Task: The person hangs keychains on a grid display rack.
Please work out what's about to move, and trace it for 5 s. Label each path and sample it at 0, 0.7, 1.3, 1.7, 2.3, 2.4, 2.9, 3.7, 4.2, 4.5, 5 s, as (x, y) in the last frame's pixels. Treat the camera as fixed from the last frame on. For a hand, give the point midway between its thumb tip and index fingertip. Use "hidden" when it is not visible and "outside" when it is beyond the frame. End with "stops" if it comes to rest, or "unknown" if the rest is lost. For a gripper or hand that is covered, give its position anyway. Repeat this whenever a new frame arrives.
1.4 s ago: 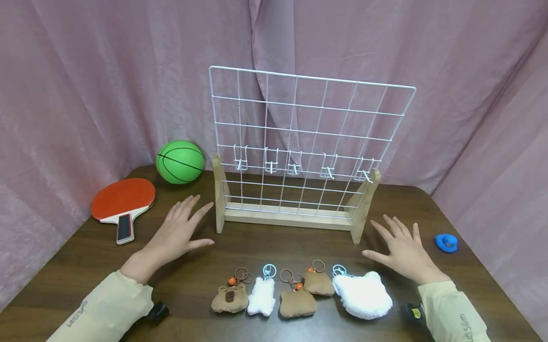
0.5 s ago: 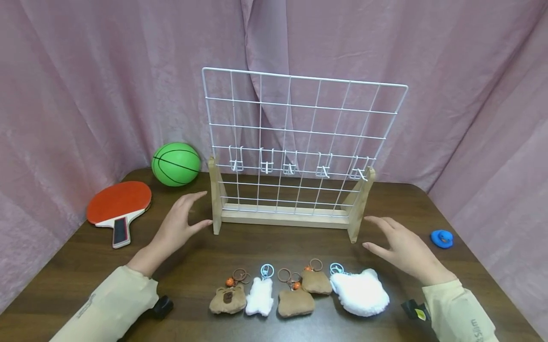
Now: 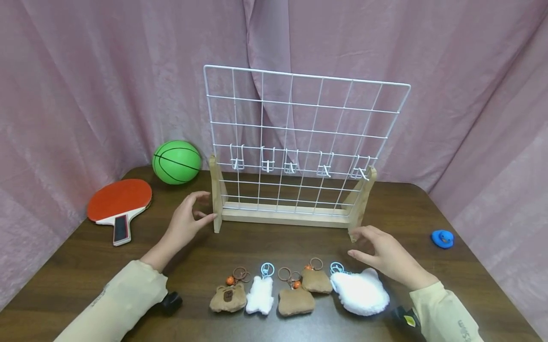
large white plush keychain: (361, 293) (361, 293) (361, 293) (361, 293) (360, 295) (360, 295) (361, 295) (359, 292) (355, 280) (351, 269) (352, 251)
right hand: (346, 243) (337, 255) (334, 264) (337, 266) (338, 266) (338, 266) (339, 264) (348, 251) (355, 240) (356, 233) (359, 218)

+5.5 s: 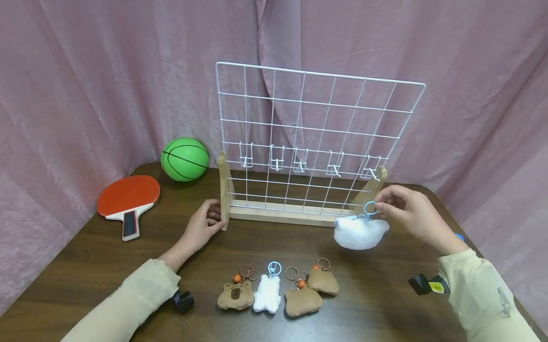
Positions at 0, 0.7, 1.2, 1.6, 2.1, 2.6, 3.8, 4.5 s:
large white plush keychain: (360, 233) (369, 221) (365, 208) stops
right hand: (372, 205) (378, 188) (379, 180) (377, 180) (376, 178) (380, 176) (363, 214) (342, 236)

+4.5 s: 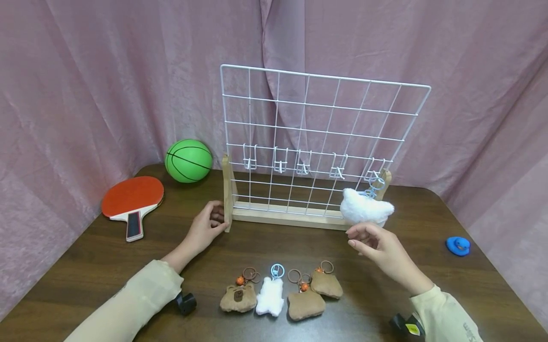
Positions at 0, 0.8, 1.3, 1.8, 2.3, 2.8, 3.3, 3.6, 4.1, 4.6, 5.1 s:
brown plush keychain with orange bead: (326, 285) (326, 285) (326, 285) (326, 285) (326, 284) (327, 285) (327, 285) (327, 285) (330, 282) (333, 267) (334, 262)
right hand: (346, 238) (328, 258) (324, 264) (325, 266) (326, 266) (328, 263) (332, 258) (335, 256) (339, 252) (343, 244) (343, 239)

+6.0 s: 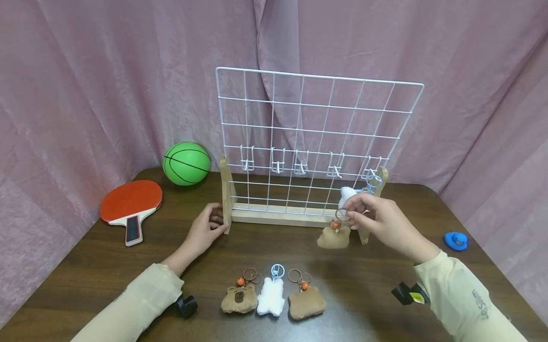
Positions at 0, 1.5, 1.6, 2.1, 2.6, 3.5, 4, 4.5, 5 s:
brown plush keychain with orange bead: (334, 237) (330, 201) (330, 200) stops
right hand: (343, 212) (340, 176) (340, 175) (338, 175) (337, 174) (340, 167) (332, 180) (324, 199) (315, 216)

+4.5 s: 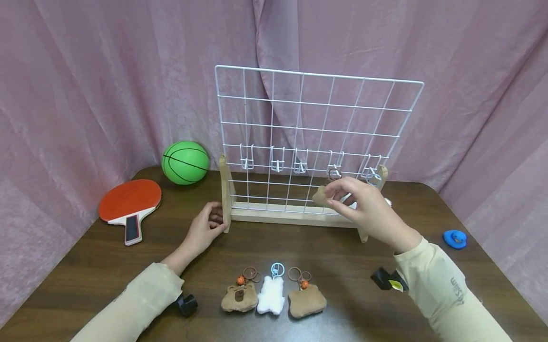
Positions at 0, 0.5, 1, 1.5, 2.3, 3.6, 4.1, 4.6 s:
right hand: (323, 198) (315, 215) (310, 230) (306, 241) (299, 261) (291, 272) stops

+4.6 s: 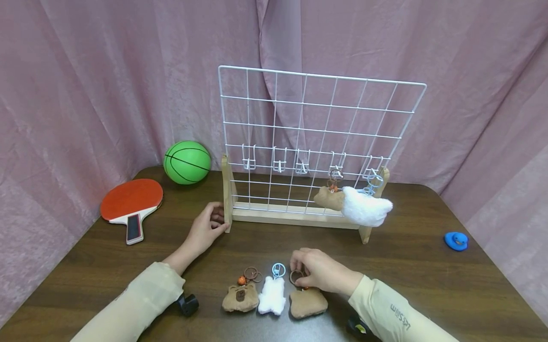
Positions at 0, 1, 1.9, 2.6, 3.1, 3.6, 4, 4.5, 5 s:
brown plush keychain with orange bead: (308, 303) (308, 302) (305, 296) (302, 271) (303, 258) (303, 247) (302, 241) (303, 232) hidden
right hand: (292, 275) (296, 269) (301, 258) (305, 247) (307, 234) (308, 223) (307, 213) (307, 204) unknown

